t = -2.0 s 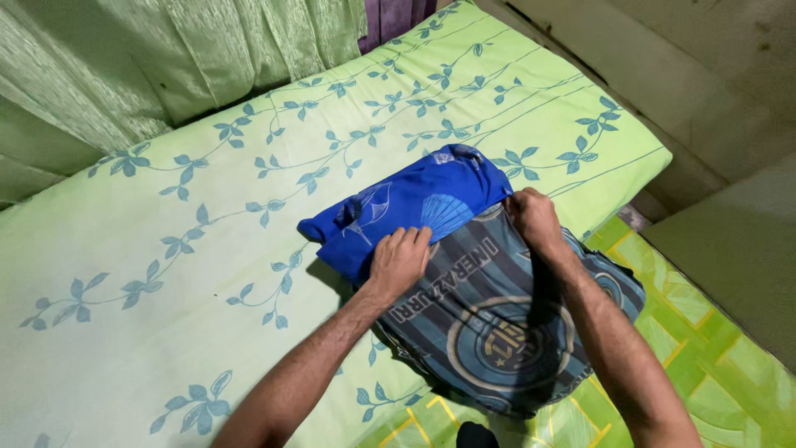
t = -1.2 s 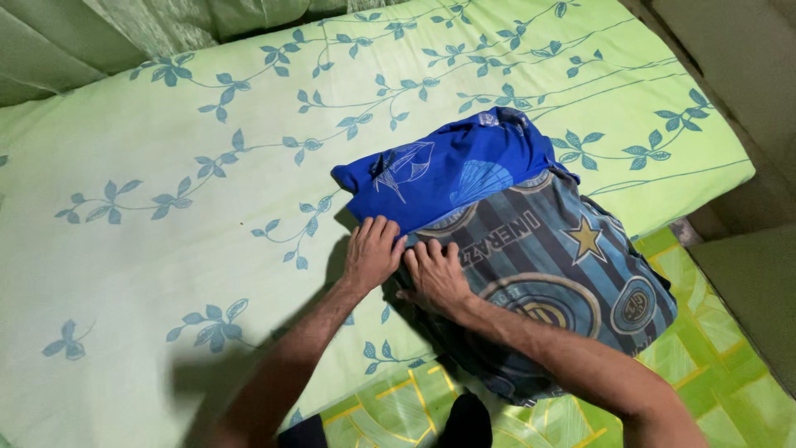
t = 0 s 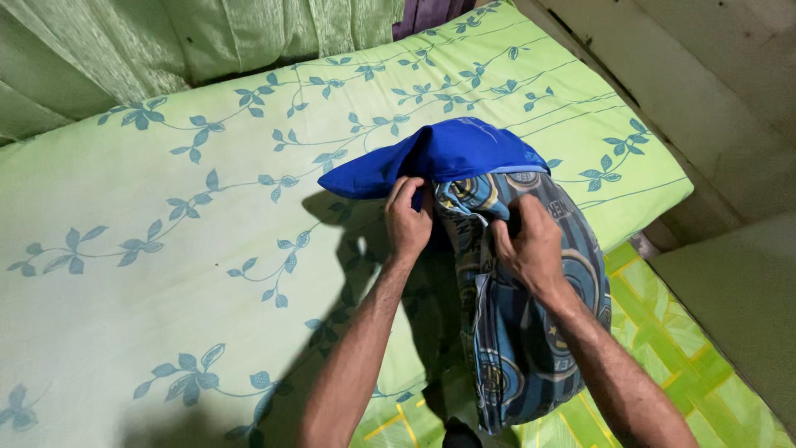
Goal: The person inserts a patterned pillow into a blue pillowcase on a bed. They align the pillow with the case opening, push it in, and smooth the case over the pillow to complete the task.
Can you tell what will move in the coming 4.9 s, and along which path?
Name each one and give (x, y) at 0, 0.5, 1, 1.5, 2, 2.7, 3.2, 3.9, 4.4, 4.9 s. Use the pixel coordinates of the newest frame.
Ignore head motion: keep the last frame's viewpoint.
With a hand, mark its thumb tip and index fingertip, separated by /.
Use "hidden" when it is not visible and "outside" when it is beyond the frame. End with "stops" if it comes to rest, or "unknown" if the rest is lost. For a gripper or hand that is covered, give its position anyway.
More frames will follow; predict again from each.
blue nautical-print pillowcase: (442, 154) (447, 155) (419, 192) (419, 176) (420, 191) (428, 180) (444, 197) (460, 189) (449, 191) (473, 152)
striped Inter Milan pillow: (522, 286) (527, 286) (534, 287) (504, 280) (509, 280) (505, 278) (517, 296) (520, 297) (523, 292) (557, 269)
left hand: (427, 191)/(418, 179) (431, 207)/(426, 202) (452, 254)/(448, 249) (398, 232)/(390, 226) (418, 281)/(409, 278) (440, 231)/(431, 226) (449, 279)/(447, 273) (509, 226)/(496, 215) (523, 192)/(514, 184) (541, 166)/(534, 162)
right hand: (498, 221)/(516, 214) (493, 211)/(512, 205) (471, 198)/(488, 190) (417, 252)/(421, 222) (420, 267)/(424, 253) (460, 205)/(453, 196) (475, 257)/(465, 250) (545, 196)/(553, 195) (536, 198)/(545, 191) (557, 174)/(579, 163)

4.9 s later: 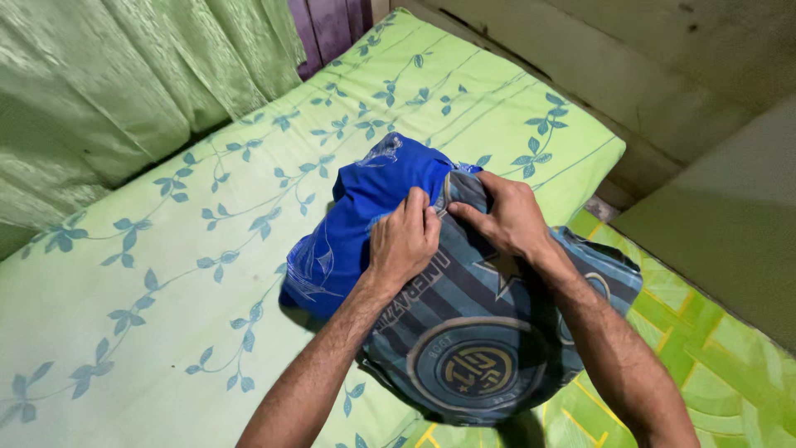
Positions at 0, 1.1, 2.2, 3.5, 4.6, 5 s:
blue nautical-print pillowcase: (361, 212) (293, 244) (273, 273) (311, 261) (294, 274) (313, 257)
striped Inter Milan pillow: (479, 305) (457, 358) (420, 378) (453, 369) (454, 377) (459, 380)
left hand: (432, 206)/(425, 204) (294, 268)/(288, 272) (319, 323)/(293, 324) (347, 323)/(337, 330) (375, 321)/(343, 282) (349, 311)/(349, 287)
right hand: (451, 210)/(471, 190) (316, 298)/(321, 282) (366, 273)/(345, 258) (385, 300)/(391, 270) (400, 273)/(388, 261) (417, 316)/(409, 294)

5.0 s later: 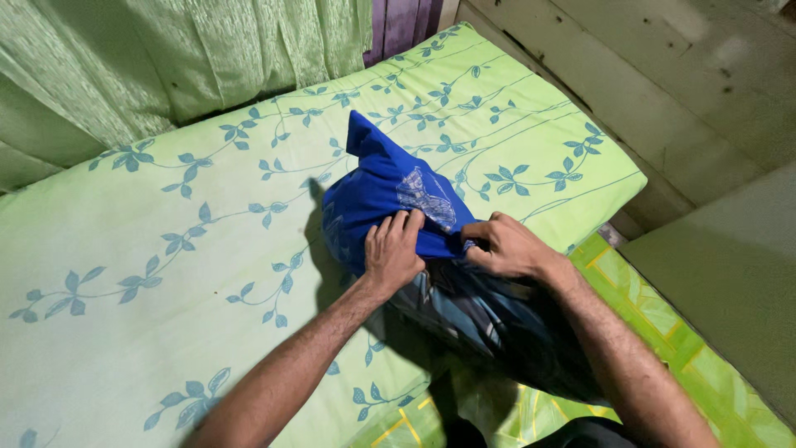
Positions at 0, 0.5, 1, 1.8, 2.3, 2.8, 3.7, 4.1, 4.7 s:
blue nautical-print pillowcase: (392, 193) (402, 186) (393, 206) (414, 186) (411, 178) (404, 177) (392, 190) (393, 191) (405, 198)
striped Inter Milan pillow: (498, 311) (521, 301) (531, 298) (525, 244) (512, 228) (505, 227) (511, 240) (515, 239) (526, 238)
left hand: (409, 246)/(416, 224) (425, 250)/(419, 241) (459, 285)/(445, 281) (423, 256)/(418, 249) (397, 266)/(384, 259) (392, 247)/(389, 247) (416, 257)/(403, 251) (420, 244)/(412, 250) (459, 262)/(449, 264)
right hand: (473, 253)/(466, 237) (459, 245)/(460, 201) (467, 228)/(456, 207) (447, 248)/(445, 227) (427, 279)/(415, 254) (431, 253)/(419, 231) (420, 278)/(416, 258) (439, 259)/(459, 227) (457, 243)/(460, 232)

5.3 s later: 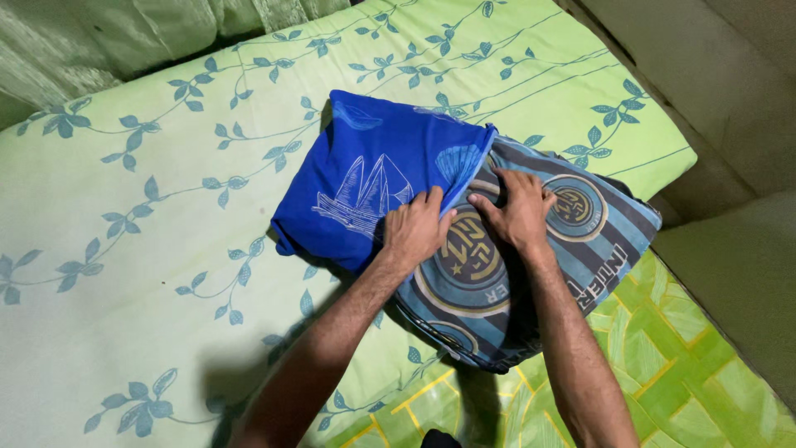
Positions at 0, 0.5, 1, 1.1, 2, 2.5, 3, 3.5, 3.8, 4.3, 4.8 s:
blue nautical-print pillowcase: (379, 177) (390, 170) (381, 165) (378, 163) (370, 162) (385, 139) (354, 89) (304, 118) (302, 122) (295, 143) (301, 179)
striped Inter Milan pillow: (510, 243) (523, 248) (495, 252) (497, 253) (491, 252) (491, 251) (496, 250) (442, 297) (415, 300) (403, 306) (396, 354)
left hand: (451, 213)/(435, 199) (497, 198)/(492, 191) (473, 190)/(465, 188) (469, 185)/(455, 182) (489, 144)/(483, 131) (524, 134)/(524, 127) (447, 147)/(438, 135) (378, 186)/(352, 155) (362, 185)/(350, 176) (354, 212)/(350, 191) (344, 258)/(336, 211)
right hand: (470, 201)/(496, 171) (495, 187)/(500, 171) (468, 200)/(477, 179) (472, 195)/(480, 169) (486, 163)/(491, 157) (497, 152)/(502, 157) (434, 168)/(446, 146) (398, 274)/(384, 189) (395, 252)/(364, 209) (380, 246)/(368, 210) (388, 281)/(393, 228)

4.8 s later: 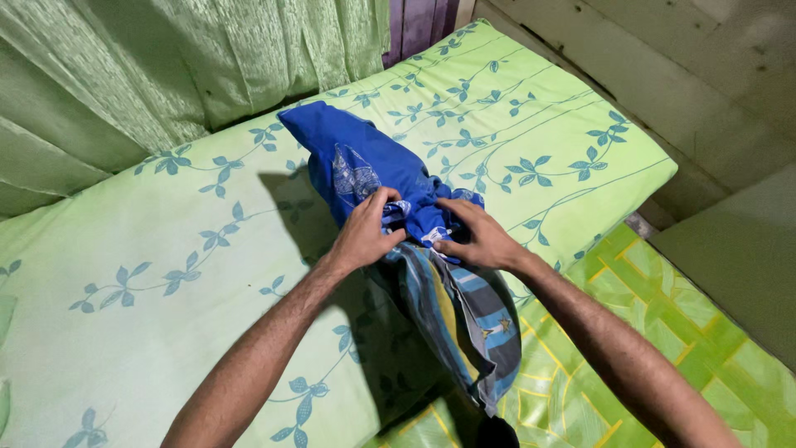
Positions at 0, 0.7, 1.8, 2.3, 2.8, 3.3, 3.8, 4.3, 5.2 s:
blue nautical-print pillowcase: (373, 174) (387, 191) (334, 277) (326, 269) (332, 271) (342, 267) (350, 264) (347, 262) (360, 266)
striped Inter Milan pillow: (448, 299) (443, 312) (391, 375) (376, 356) (389, 352) (404, 352) (409, 349) (410, 342) (421, 353)
left hand: (404, 231)/(397, 197) (390, 239)/(393, 208) (301, 283)/(303, 270) (321, 241)/(318, 235) (341, 255)/(338, 254) (379, 222)/(375, 215) (430, 279)/(403, 225) (401, 278)/(403, 224) (421, 261)/(412, 256)
right hand: (438, 243)/(438, 206) (461, 246)/(465, 254) (357, 256)/(345, 232) (338, 223)/(332, 217) (368, 228)/(360, 222) (403, 210)/(400, 208) (416, 216)/(417, 220) (414, 242)/(420, 245) (439, 247)/(431, 243)

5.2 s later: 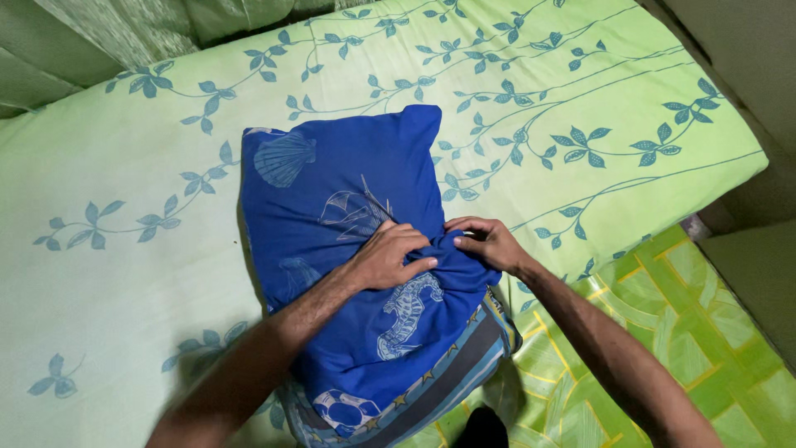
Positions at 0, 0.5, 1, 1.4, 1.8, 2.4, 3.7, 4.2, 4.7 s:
blue nautical-print pillowcase: (361, 255) (365, 262) (362, 250) (310, 242) (292, 251) (282, 241) (318, 246) (319, 251) (331, 263)
striped Inter Milan pillow: (417, 367) (418, 367) (421, 362) (383, 360) (363, 368) (357, 339) (382, 351) (371, 371) (375, 383)
left hand: (432, 265)/(423, 255) (428, 203)/(440, 200) (412, 195)/(415, 192) (318, 177)/(324, 173) (306, 182)/(310, 172) (335, 234)/(331, 173) (375, 259)/(381, 234) (344, 264)/(351, 251) (378, 295)/(372, 260)
right hand: (457, 241)/(448, 233) (453, 239)/(448, 234) (460, 235)/(448, 217) (382, 207)/(370, 192) (383, 198)/(378, 193) (378, 207)/(380, 214) (413, 246)/(412, 232) (403, 251)/(393, 225) (397, 271)/(396, 248)

